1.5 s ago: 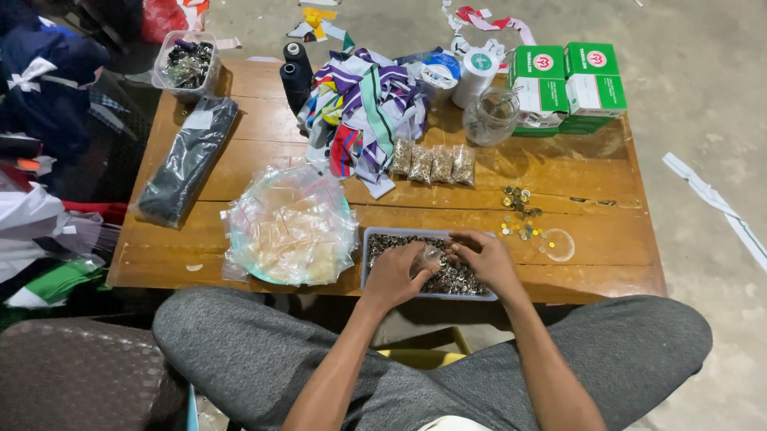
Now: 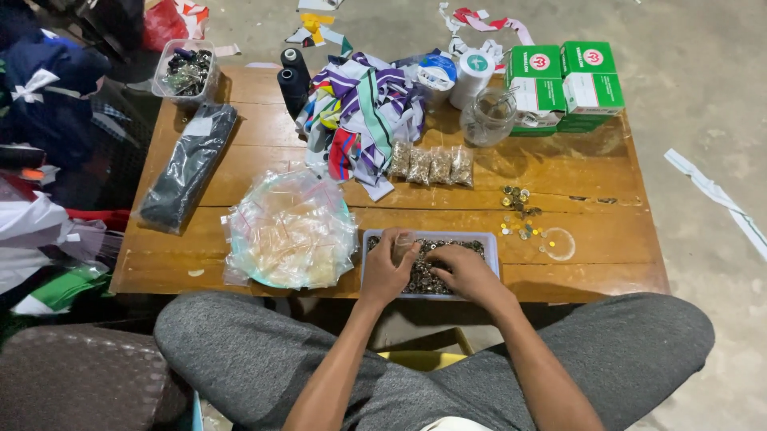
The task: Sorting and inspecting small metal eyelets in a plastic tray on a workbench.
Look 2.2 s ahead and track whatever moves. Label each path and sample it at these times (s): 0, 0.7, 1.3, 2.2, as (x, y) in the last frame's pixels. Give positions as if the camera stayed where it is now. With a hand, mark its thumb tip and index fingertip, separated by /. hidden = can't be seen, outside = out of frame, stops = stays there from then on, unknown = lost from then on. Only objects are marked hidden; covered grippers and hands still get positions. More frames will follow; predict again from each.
right hand: (435, 272)/(426, 258) (457, 256)/(444, 241) (454, 250)/(450, 237) (454, 251)/(444, 239)

